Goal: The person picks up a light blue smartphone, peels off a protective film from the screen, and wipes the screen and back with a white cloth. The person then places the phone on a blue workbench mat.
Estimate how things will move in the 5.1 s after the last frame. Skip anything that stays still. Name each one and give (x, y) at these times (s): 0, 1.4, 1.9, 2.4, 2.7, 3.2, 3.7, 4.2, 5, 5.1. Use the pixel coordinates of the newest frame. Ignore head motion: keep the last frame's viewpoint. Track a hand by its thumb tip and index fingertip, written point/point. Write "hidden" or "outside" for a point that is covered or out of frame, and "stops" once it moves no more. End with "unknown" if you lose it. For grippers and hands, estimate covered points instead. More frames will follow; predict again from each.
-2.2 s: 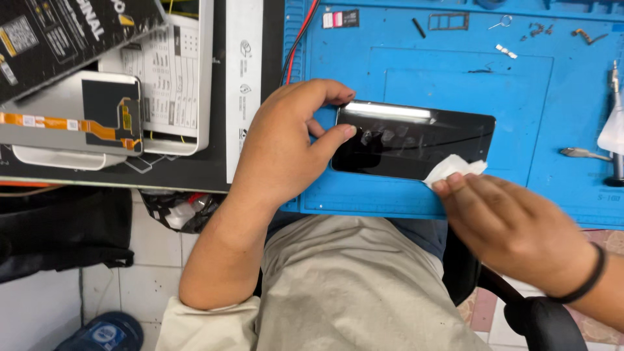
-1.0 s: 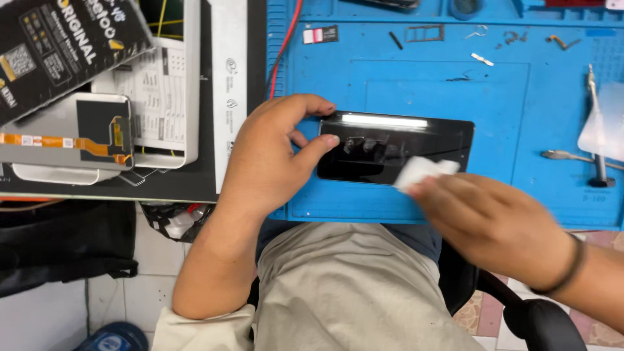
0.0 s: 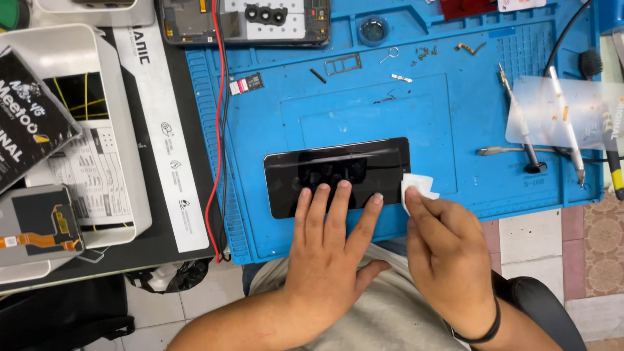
light blue smartphone: (337, 177) (341, 173) (325, 179) (328, 176) (344, 172) (351, 169) (344, 177) (355, 170) (319, 147) (320, 155)
white cloth: (417, 188) (294, 136) (270, 145) (270, 139) (296, 135) (388, 127) (391, 132) (471, 142) (502, 138) (500, 140)
left hand: (389, 265)/(380, 197) (381, 262)/(371, 192) (379, 260)/(365, 192) (384, 259)/(373, 191) (384, 260)/(374, 194) (381, 258)/(372, 193) (385, 260)/(374, 198) (351, 198)/(359, 122) (304, 162)/(305, 137) (307, 173)/(311, 152)
right hand: (416, 219)/(410, 189) (340, 164)/(298, 147) (318, 165)/(277, 151) (316, 159)/(281, 151) (325, 156)/(285, 147) (411, 149)/(371, 134) (421, 157)/(383, 141) (490, 154)/(490, 140) (526, 138)/(521, 121) (525, 141)/(518, 123)

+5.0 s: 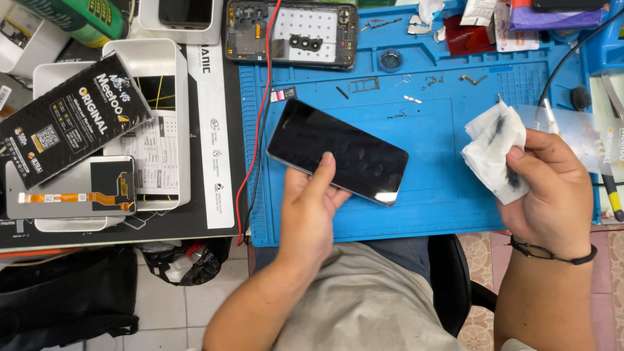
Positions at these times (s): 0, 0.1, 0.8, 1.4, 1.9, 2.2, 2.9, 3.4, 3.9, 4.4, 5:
light blue smartphone: (337, 152) (338, 159) (343, 176) (343, 176) (343, 176) (343, 176) (351, 172) (346, 178) (342, 180) (346, 181) (351, 185)
white cloth: (495, 152) (494, 153) (435, 176) (422, 194) outside outside (451, 72) (400, 185) (396, 141) (394, 138) (327, 152)
left hand: (326, 157)/(328, 140) (328, 167)/(331, 154) (396, 242)/(393, 212) (378, 218)/(363, 171) (358, 234)/(347, 216) (360, 242)/(350, 221) (341, 203)/(324, 156) (370, 252)/(364, 187) (372, 248)/(361, 185) (374, 246)/(360, 182) (375, 258)/(365, 189)
right hand: (515, 152)/(511, 138) (515, 155)/(508, 140) (464, 193)/(459, 177) (425, 213)/(421, 169) outside outside (462, 91)/(449, 65) (397, 207)/(405, 177) (392, 159)/(393, 132) (401, 167)/(398, 150) (356, 166)/(333, 152)

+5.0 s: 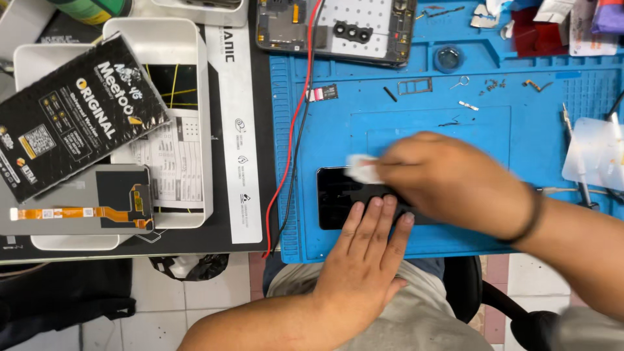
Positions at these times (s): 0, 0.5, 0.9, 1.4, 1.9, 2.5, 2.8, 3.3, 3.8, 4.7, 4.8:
light blue smartphone: (375, 197) (378, 196) (363, 197) (374, 196) (355, 196) (389, 192) (390, 190) (390, 192) (386, 192) (391, 194) (392, 194)
white cloth: (363, 170) (359, 170) (318, 172) (339, 171) (315, 176) (433, 234) (347, 264) (358, 249) (393, 242) (311, 251) (345, 244)
left hand: (405, 287)/(404, 216) (407, 288)/(405, 216) (408, 287)/(402, 215) (406, 287)/(404, 215) (407, 285)/(401, 212) (373, 193)/(367, 163) (367, 190)/(361, 166) (367, 188)/(361, 164) (362, 189)/(357, 163) (366, 194)/(360, 155) (372, 192)/(369, 155)
right hand: (396, 190)/(371, 171) (385, 185)/(370, 175) (368, 189)/(338, 175) (392, 197)/(374, 182) (371, 189)/(341, 174) (456, 240)/(435, 227) (360, 250)/(344, 233) (375, 244)/(369, 230) (417, 246)/(402, 234) (344, 261)/(318, 234) (390, 254)/(367, 237)

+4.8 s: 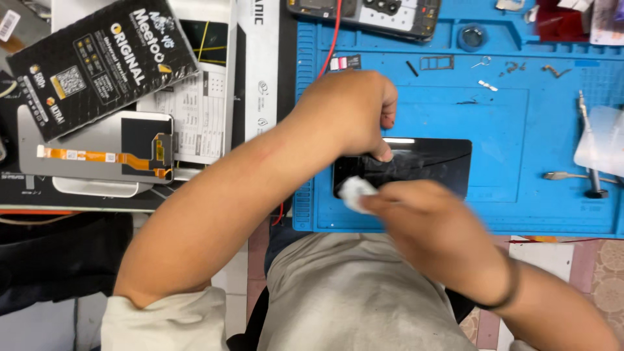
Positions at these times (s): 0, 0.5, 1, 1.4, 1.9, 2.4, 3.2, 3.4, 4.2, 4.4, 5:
light blue smartphone: (403, 169) (407, 166) (422, 177) (392, 195) (393, 194) (393, 186) (357, 183) (366, 184) (373, 177) (372, 172) (373, 168)
white cloth: (356, 194) (584, 150) outside outside outside outside outside (575, 149) hidden hidden (415, 241)
left hand: (384, 161)/(384, 125) (375, 200)/(385, 133) (409, 187)/(363, 117) (381, 200)/(377, 115) (388, 202)/(384, 120) (396, 199)/(378, 123) (292, 143)/(399, 119) (304, 136)/(415, 119) (304, 124)/(430, 116) (299, 124)/(429, 113) (301, 158)/(420, 107)
right hand: (397, 223)/(376, 203) (534, 165)/(566, 137) (465, 205)/(492, 192) (403, 251)/(442, 223) (395, 256)/(425, 214) (401, 252)/(432, 215) (533, 184)/(573, 166) (540, 168)/(570, 153) unknown

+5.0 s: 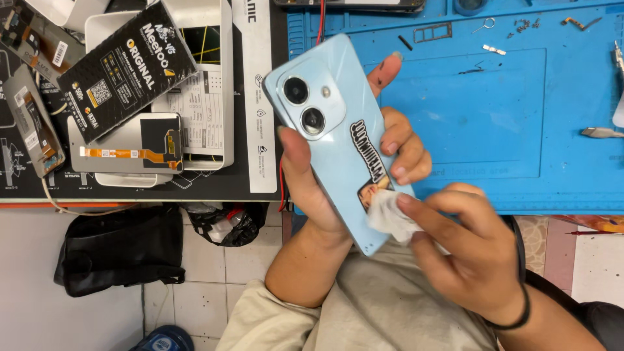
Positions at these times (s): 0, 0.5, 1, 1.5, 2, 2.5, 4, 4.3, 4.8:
light blue smartphone: (341, 144) (338, 152) (371, 149) (295, 146) (306, 147) (304, 147) (318, 149) stops
white cloth: (392, 214) (370, 262) (350, 276) outside outside stops
left hand: (265, 138)/(390, 80) (278, 136)/(389, 92) (303, 126)/(424, 103) (254, 152)/(323, 79) (278, 136)/(331, 84) (278, 142)/(327, 80) (287, 151)/(362, 92) (292, 150)/(361, 89) (290, 148)/(357, 87)
right hand: (424, 234)/(411, 204) (386, 249)/(375, 240) (387, 267)/(368, 255) (583, 164)/(617, 152) (446, 112)/(445, 69) (449, 107)/(457, 69) (479, 99)/(499, 54) (482, 116)/(494, 65) (499, 109)/(532, 57)

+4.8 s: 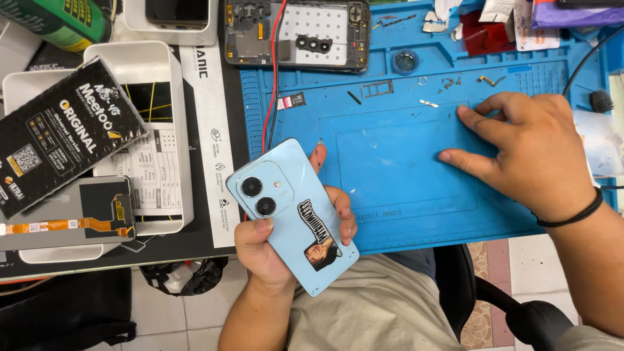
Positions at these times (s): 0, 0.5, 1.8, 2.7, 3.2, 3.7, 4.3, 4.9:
light blue smartphone: (293, 216) (297, 221) (290, 200) (288, 184) (288, 191) (281, 191) (286, 190) (290, 189)
white cloth: (599, 146) (599, 146) (599, 146) (544, 160) outside (453, 108) (361, 239) (364, 225)
left hand: (267, 223)/(324, 148) (268, 220)/(321, 148) (260, 237)/(279, 143) (295, 203)/(294, 140) (296, 207)/(327, 163) (283, 206)/(327, 168) (293, 205)/(328, 162) (297, 205)/(332, 166)
right hand: (446, 160)/(466, 117) (427, 164)/(446, 117) (345, 274)/(355, 224) (533, 183)/(554, 164) outside (481, 38)/(472, 21) (386, 229)/(369, 204) (388, 226)/(372, 204)

